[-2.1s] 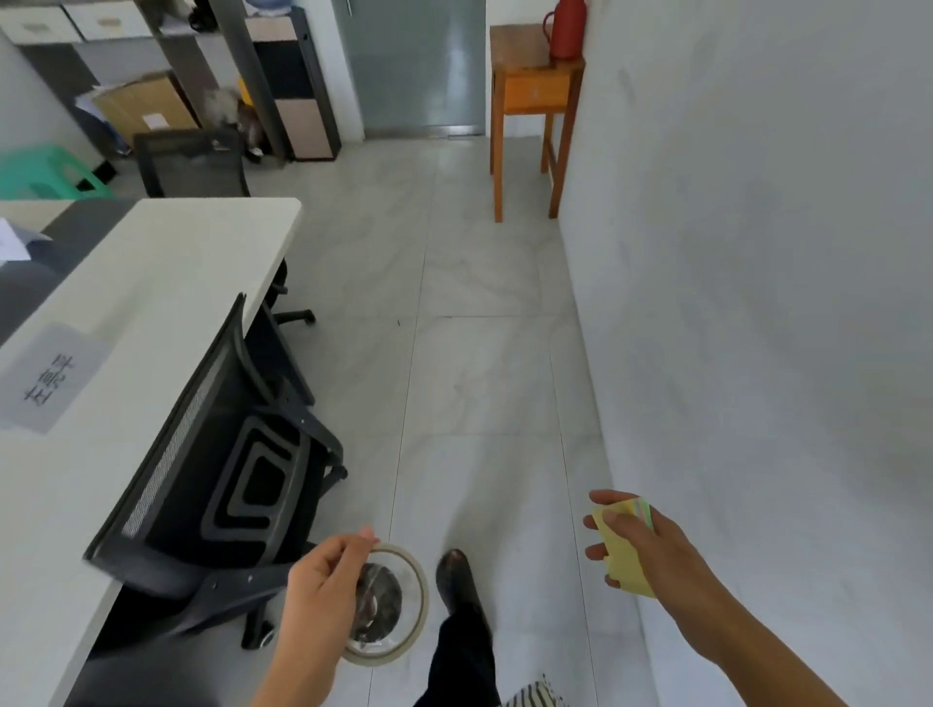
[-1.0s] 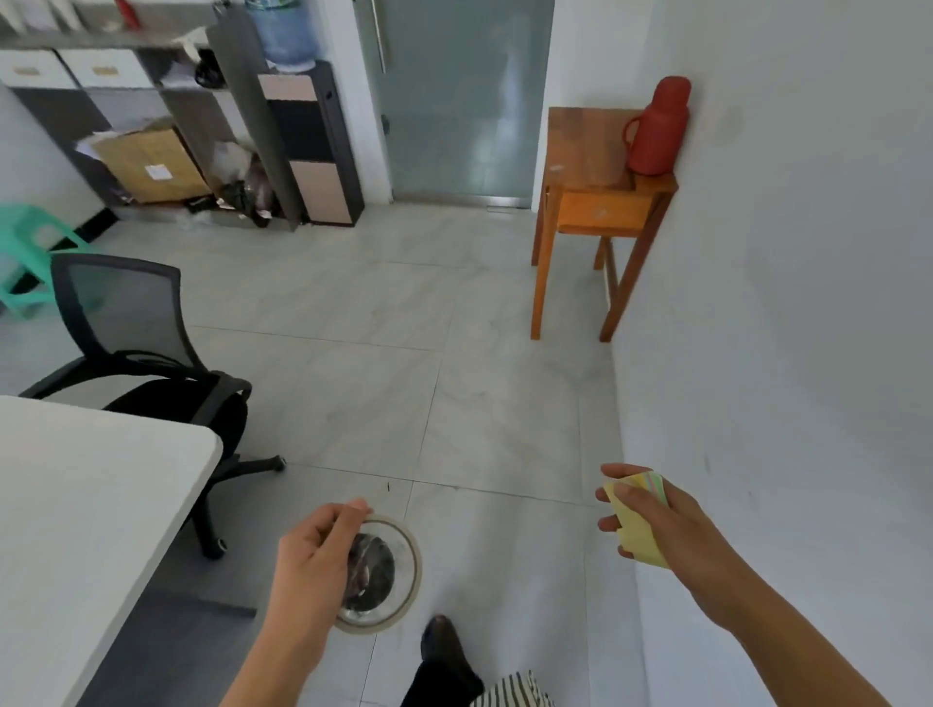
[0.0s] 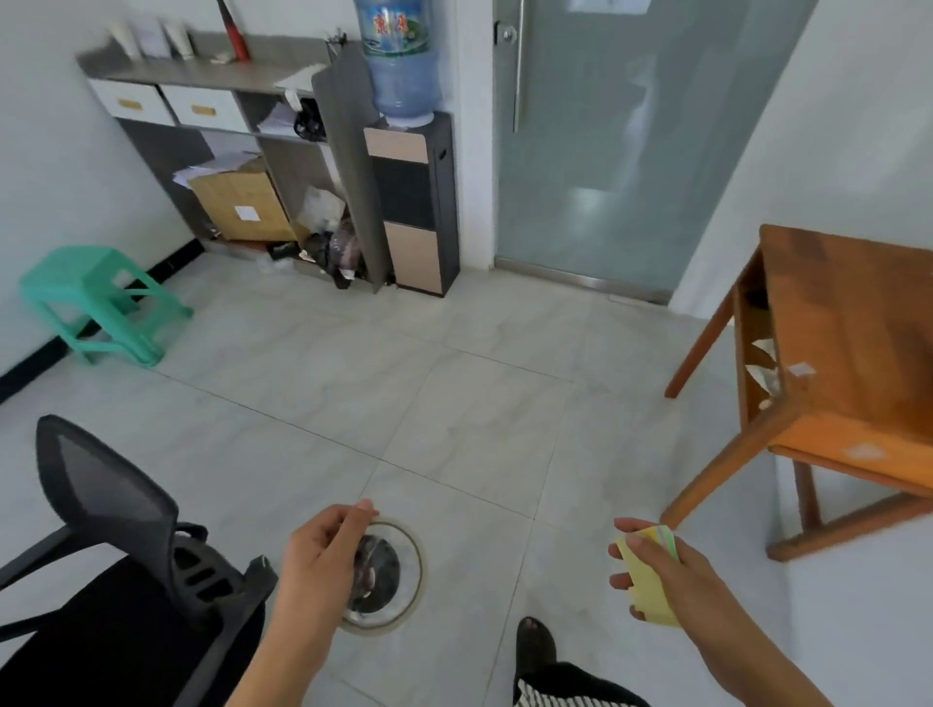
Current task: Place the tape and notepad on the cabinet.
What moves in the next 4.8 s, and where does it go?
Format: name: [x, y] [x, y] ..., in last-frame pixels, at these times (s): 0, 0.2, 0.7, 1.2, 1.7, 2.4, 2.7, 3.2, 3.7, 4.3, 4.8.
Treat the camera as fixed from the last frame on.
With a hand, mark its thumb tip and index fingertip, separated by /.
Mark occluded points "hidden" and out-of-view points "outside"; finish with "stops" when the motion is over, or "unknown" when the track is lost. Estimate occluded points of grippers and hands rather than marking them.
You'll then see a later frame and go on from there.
white tape roll: [378, 576] [333, 473] [209, 323] [186, 223] [139, 183] [127, 111] [128, 88] [147, 73] [159, 71] [196, 59] [253, 63]
black tape roll in clear plastic bag: [373, 573] [326, 462] [200, 309] [179, 209] [131, 171] [121, 99] [123, 77] [140, 63] [152, 61] [189, 47] [205, 54]
yellow sticky notepad with patterned back: [653, 576] [523, 397] [334, 258] [306, 183] [214, 124] [206, 91] [191, 61] [198, 45] [223, 54] stops
left hand: [368, 496]/[385, 523] [309, 408]/[328, 424] [189, 277]/[202, 290] [171, 188]/[182, 195] [119, 158]/[129, 158] [118, 86]/[124, 89] [119, 64]/[125, 70] [142, 54]/[146, 56] [161, 56]/[161, 61] [195, 44]/[200, 45] [205, 54]/[210, 51]
right hand: [626, 537]/[611, 531] [500, 378]/[490, 377] [316, 251]/[312, 251] [295, 177]/[291, 178] [199, 119]/[196, 120] [199, 87]/[197, 87] [181, 55]/[182, 56] [186, 43]/[196, 36] [218, 64]/[221, 58] [201, 54]/[203, 56] [256, 58]/[257, 60]

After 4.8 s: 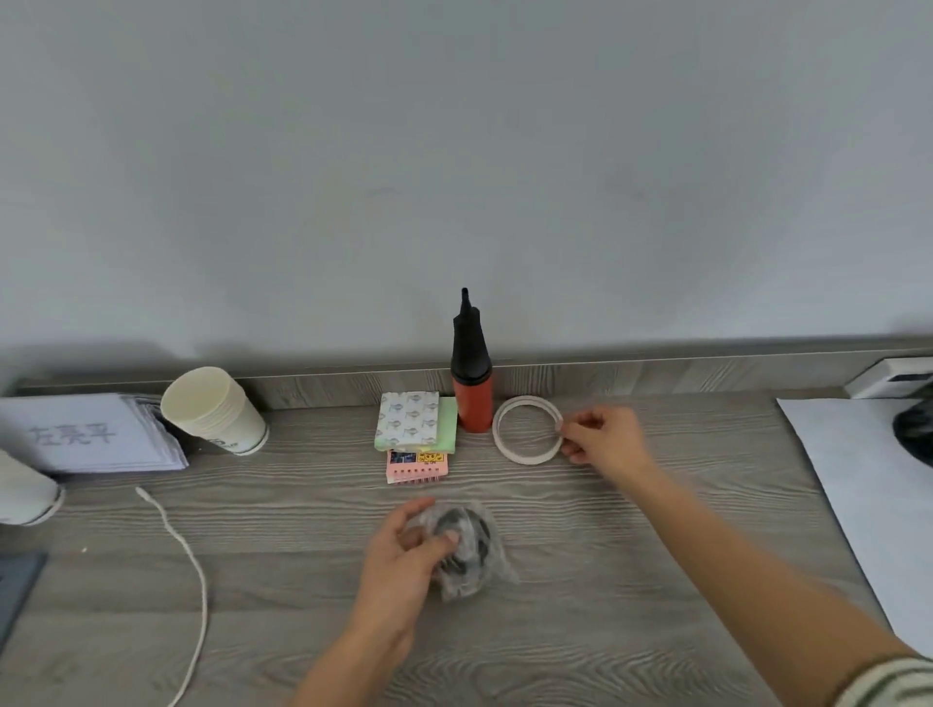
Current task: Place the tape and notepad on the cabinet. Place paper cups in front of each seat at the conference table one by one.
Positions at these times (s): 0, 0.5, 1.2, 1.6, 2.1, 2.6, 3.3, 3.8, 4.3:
black tape roll in clear plastic bag: [464, 548] [604, 453] [581, 418] [583, 424] [583, 424] [583, 424] [583, 424] hidden hidden
stack of white paper cups: [216, 411] [216, 411] [216, 411] [216, 411] [214, 408] [249, 477] outside hidden hidden
left hand: [455, 542]/[444, 501] [544, 505]/[546, 484] [342, 580]/[315, 542] [303, 591]/[304, 546] [249, 444]/[198, 409] [265, 522]/[240, 453] outside unknown
right hand: [559, 428]/[560, 431] [628, 451]/[627, 434] [605, 422]/[615, 411] [593, 474]/[631, 449] [447, 608]/[508, 564] [454, 608]/[507, 567] outside unknown

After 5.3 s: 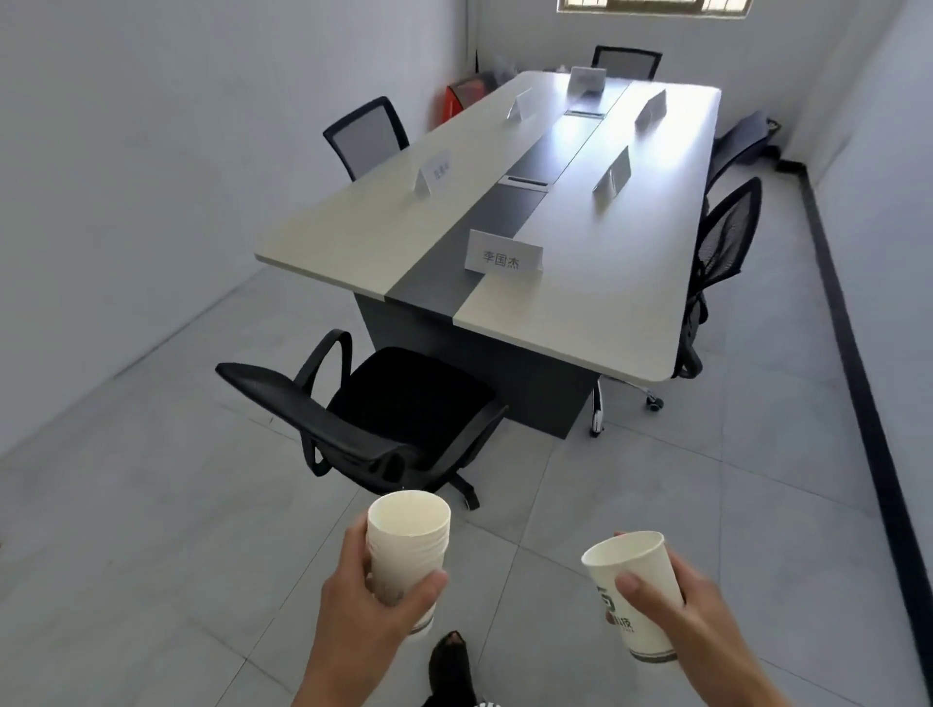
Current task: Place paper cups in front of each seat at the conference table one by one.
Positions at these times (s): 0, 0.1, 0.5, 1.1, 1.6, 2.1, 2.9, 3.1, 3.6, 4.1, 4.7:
stack of white paper cups: [407, 554] [415, 474] [464, 320] [518, 220] [472, 187] [458, 194] [553, 205] [589, 235] [699, 256] [820, 252] outside
white paper cup with logo: [636, 593] [613, 517] [598, 376] [612, 242] [538, 204] [533, 230] stops
left hand: [443, 588]/[399, 518] [446, 506]/[410, 442] [486, 353]/[459, 313] [539, 245]/[504, 228] [489, 212]/[463, 200] [472, 222]/[452, 207] [559, 242]/[559, 209] [589, 275]/[597, 236] [682, 295]/[712, 261] [795, 292]/[837, 265] outside
right hand: [617, 596]/[605, 541] [594, 509]/[589, 476] [596, 346]/[586, 362] [608, 216]/[602, 238] [526, 204]/[543, 197] [524, 233]/[540, 229] [574, 225]/[573, 230] [601, 260]/[604, 264] [717, 276]/[721, 270] [829, 286]/[837, 286] outside

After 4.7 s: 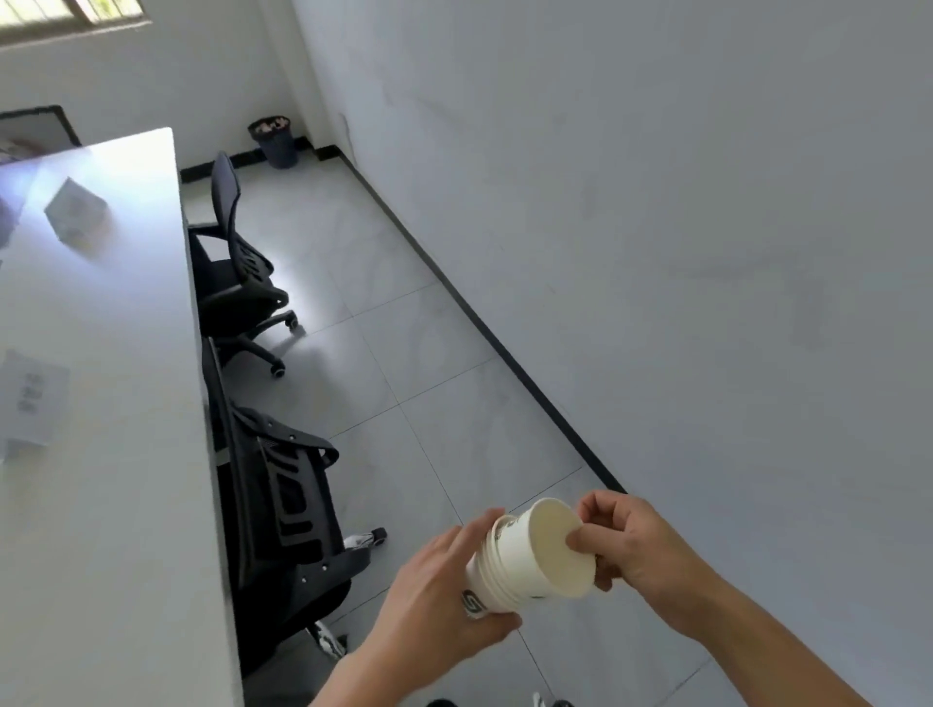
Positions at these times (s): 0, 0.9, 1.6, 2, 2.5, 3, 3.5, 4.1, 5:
stack of white paper cups: [513, 566] [381, 271] [283, 214] [169, 204] [71, 232] [37, 265] outside outside [72, 215]
white paper cup with logo: [551, 550] [479, 231] [342, 168] [240, 163] [120, 176] [27, 254] outside outside outside
left hand: [522, 622]/[510, 511] [399, 287]/[380, 252] [304, 214]/[266, 205] [191, 200]/[148, 198] [95, 230]/[45, 229] [49, 248]/[10, 285] outside outside [102, 213]/[42, 212]
right hand: [562, 540]/[572, 541] [462, 236]/[474, 230] [333, 167]/[336, 176] [231, 158]/[241, 176] [105, 168]/[122, 190] [18, 251]/[17, 263] outside outside [81, 220]/[84, 220]

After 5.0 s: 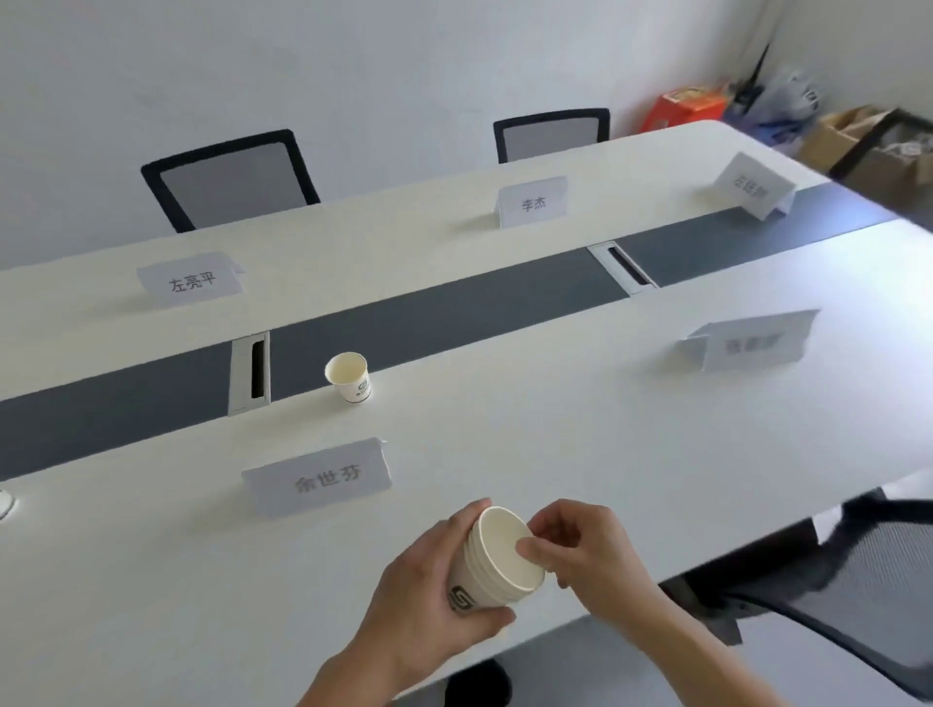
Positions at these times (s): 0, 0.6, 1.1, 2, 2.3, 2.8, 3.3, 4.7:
stack of white paper cups: [494, 561] [850, 611] outside outside outside outside outside outside
white paper cup with logo: hidden outside outside outside outside outside outside [777, 258]
white folded name card: [755, 341] [755, 341] [755, 341] [755, 341] [755, 341] [755, 341] [755, 341] [788, 305]
left hand: [517, 620]/[496, 500] [863, 674]/[889, 563] outside outside outside outside outside outside/[897, 328]
right hand: [521, 548]/[527, 549] outside/[926, 590] outside outside outside outside outside [812, 330]/[769, 314]

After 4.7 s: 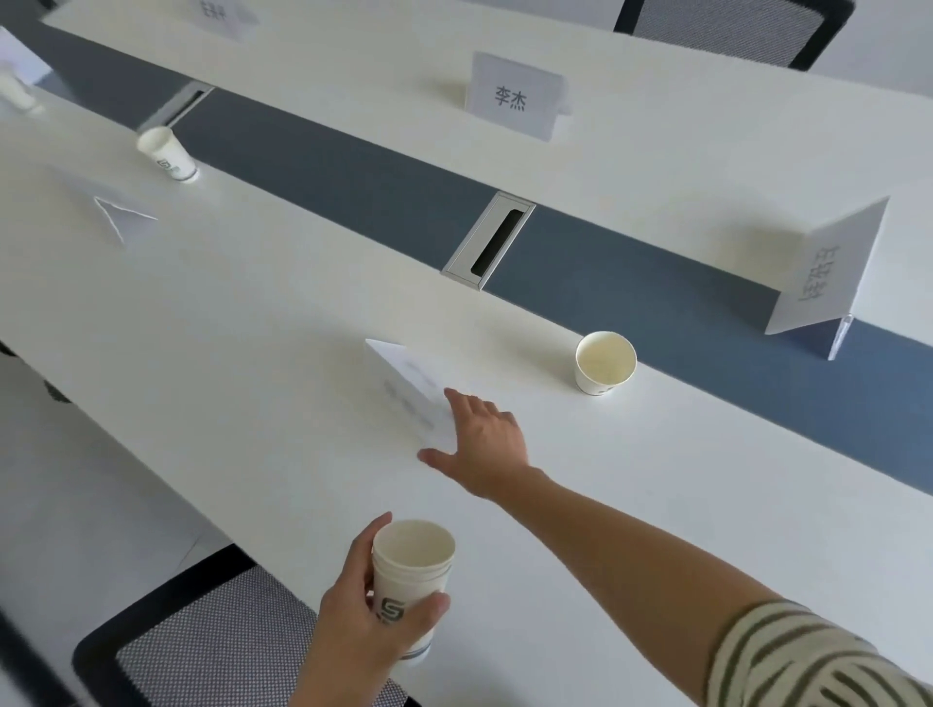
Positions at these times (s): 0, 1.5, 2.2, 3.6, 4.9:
stack of white paper cups: [410, 580] outside hidden outside outside
white folded name card: [413, 391] [473, 383] stops
right hand: [427, 444]/[450, 395] outside unknown

